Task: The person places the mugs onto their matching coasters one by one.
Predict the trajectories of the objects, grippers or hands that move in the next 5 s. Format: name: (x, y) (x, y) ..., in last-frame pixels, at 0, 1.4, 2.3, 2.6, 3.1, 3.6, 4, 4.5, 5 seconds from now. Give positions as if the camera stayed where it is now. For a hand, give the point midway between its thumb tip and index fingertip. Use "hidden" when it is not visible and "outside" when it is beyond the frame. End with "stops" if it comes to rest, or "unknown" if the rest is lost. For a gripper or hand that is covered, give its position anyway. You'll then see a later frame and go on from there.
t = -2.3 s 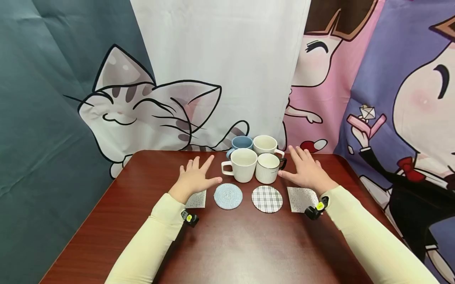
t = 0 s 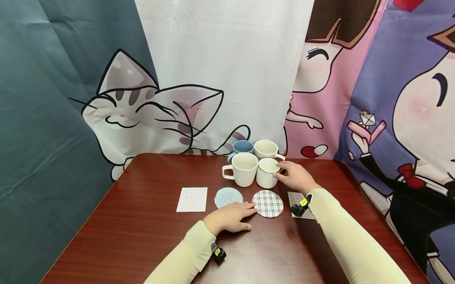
right hand: (275, 170) (270, 165) (269, 166) (280, 160) (283, 172) (282, 176) (280, 178) (278, 180) (277, 180)

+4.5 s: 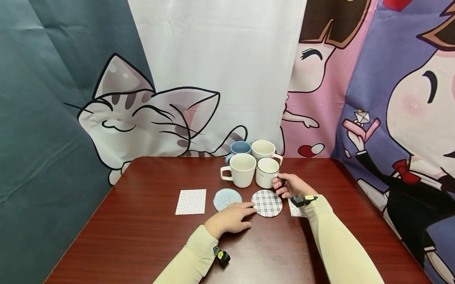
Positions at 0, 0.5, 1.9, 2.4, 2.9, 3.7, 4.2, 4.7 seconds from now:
striped white mug with black handle: (267, 173) (267, 173) (272, 173) (271, 183) (270, 191) stops
right hand: (276, 180) (275, 180) (281, 183) (282, 194) (280, 201) (279, 206) (282, 203) (278, 196)

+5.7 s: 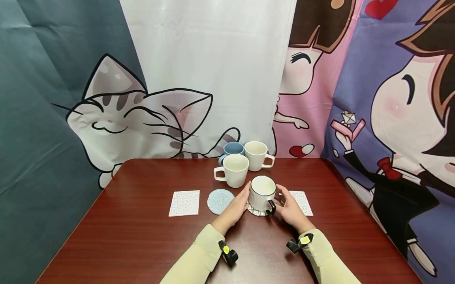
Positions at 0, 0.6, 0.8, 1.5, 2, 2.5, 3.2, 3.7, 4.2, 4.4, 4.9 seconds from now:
left hand: (249, 185) (249, 190) (250, 191) (250, 189) (250, 188) (250, 188) (249, 189) (249, 189) (246, 188) (246, 189) (243, 194)
right hand: (270, 196) (272, 190) (271, 191) (271, 192) (271, 191) (271, 192) (274, 189) (280, 164) (277, 156) (275, 155) (270, 160)

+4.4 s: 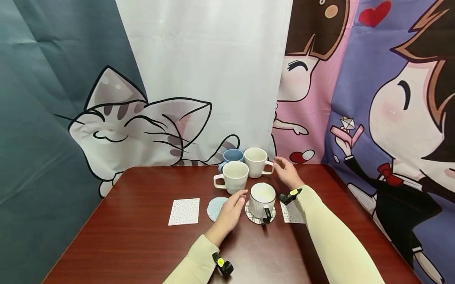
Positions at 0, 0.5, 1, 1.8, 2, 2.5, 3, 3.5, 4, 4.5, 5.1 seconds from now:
plain cream white mug: (256, 162) (256, 162) (262, 165) (265, 165) (265, 165) (272, 166) (286, 165) (295, 165) (297, 168) stops
left hand: (245, 195) (242, 201) (242, 201) (240, 200) (241, 200) (242, 201) (255, 203) (283, 216) (302, 231) (299, 228) (298, 227)
right hand: (275, 161) (270, 166) (270, 172) (266, 172) (266, 173) (273, 172) (289, 171) (299, 172) (302, 176) stops

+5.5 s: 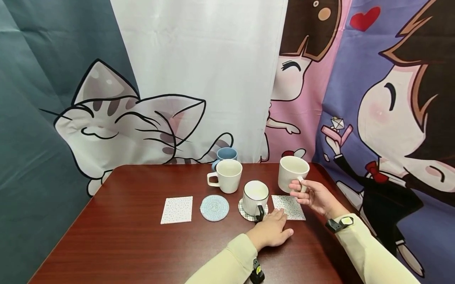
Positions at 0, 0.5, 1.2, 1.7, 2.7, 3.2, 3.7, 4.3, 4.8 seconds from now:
plain cream white mug: (293, 174) (294, 183) (293, 189) (293, 191) stops
left hand: (290, 224) (291, 224) (291, 225) (291, 226) (283, 209) (284, 211) (284, 213) unknown
right hand: (297, 183) (299, 193) (298, 201) (296, 205) (301, 205) stops

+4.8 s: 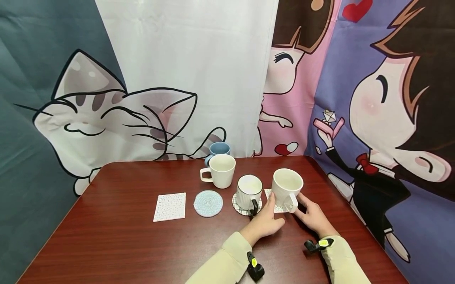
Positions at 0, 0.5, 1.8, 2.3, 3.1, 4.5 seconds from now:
left hand: (278, 206) (286, 203) (216, 172) (202, 175) (200, 172) (199, 170)
right hand: (293, 200) (303, 193) (274, 169) (255, 171) (230, 170) (220, 168)

